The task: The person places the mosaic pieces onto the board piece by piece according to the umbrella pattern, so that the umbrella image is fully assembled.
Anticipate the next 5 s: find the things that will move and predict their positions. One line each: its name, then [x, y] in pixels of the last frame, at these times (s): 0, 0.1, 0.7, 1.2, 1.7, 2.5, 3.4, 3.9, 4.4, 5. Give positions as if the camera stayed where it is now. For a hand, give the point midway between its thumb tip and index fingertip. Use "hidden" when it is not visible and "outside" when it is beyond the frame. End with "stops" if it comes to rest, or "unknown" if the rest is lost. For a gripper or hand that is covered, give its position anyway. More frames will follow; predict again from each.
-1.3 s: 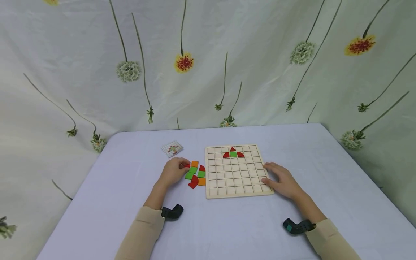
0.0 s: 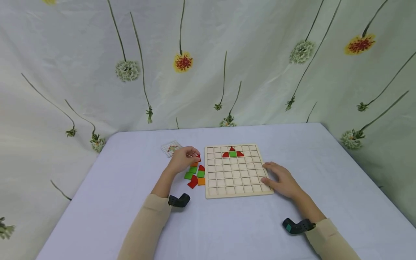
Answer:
red quarter-circle mosaic piece: [198, 158] [199, 158] [213, 158] [218, 157] [220, 158] [219, 161] stops
left hand: [192, 157] [193, 157] [206, 157] [212, 158] [214, 159] [213, 159] [202, 157] [191, 162] [186, 169] [186, 171]

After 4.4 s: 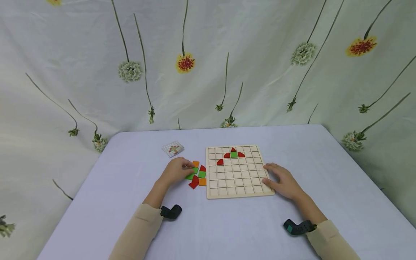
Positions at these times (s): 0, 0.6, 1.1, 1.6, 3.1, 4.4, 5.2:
green square mosaic piece: [194, 170] [194, 171] [193, 171] [193, 167] [224, 161] [228, 161] [228, 161]
left hand: [187, 169] [188, 171] [187, 171] [186, 167] [215, 159] [221, 160] [211, 158]

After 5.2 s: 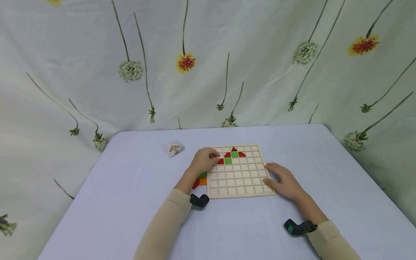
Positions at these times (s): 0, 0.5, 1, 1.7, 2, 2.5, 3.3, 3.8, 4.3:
orange square mosaic piece: [196, 163] [196, 163] [196, 163] [196, 164] [196, 164] [196, 165] [208, 160] [218, 159] [224, 159]
left hand: [211, 158] [194, 160] [185, 162] [187, 162] [188, 163] [187, 161] [199, 156] [209, 155] [215, 156]

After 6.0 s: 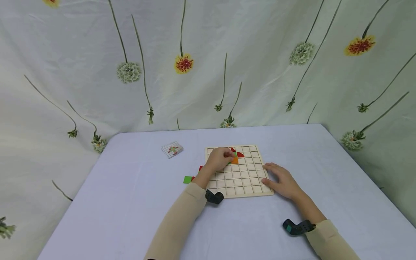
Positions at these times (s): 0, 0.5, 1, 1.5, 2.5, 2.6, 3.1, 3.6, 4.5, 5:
green square mosaic piece: [187, 180] [187, 180] [187, 180] [187, 180] [187, 180] [187, 180] [187, 180] [188, 180] [188, 178] [191, 170]
left hand: [226, 157] [226, 159] [226, 159] [222, 160] [194, 167] [191, 168] [181, 175] [180, 177] [179, 177] [182, 169]

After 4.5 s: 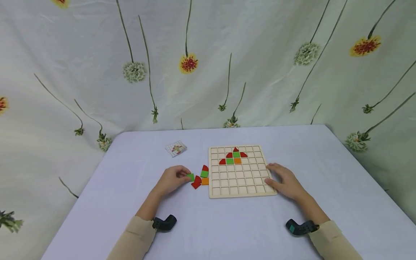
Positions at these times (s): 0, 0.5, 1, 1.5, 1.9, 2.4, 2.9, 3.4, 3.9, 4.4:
green square mosaic piece: [191, 177] [194, 169] [202, 166] [210, 163] [217, 162] [224, 162] [230, 162] [235, 161] [242, 160] [245, 160]
left hand: [183, 176] [186, 168] [194, 164] [202, 161] [209, 158] [217, 158] [221, 158] [227, 159] [234, 157] [237, 157]

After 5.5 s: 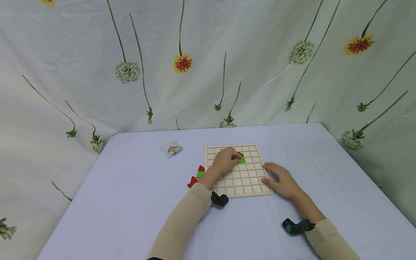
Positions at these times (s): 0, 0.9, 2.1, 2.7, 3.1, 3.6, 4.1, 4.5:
red quarter-circle mosaic piece: [202, 169] [202, 169] [202, 169] [201, 167] [201, 165] [207, 160] [218, 158] [227, 159]
left hand: [232, 158] [208, 163] [194, 166] [194, 166] [193, 163] [199, 157] [211, 156] [219, 156]

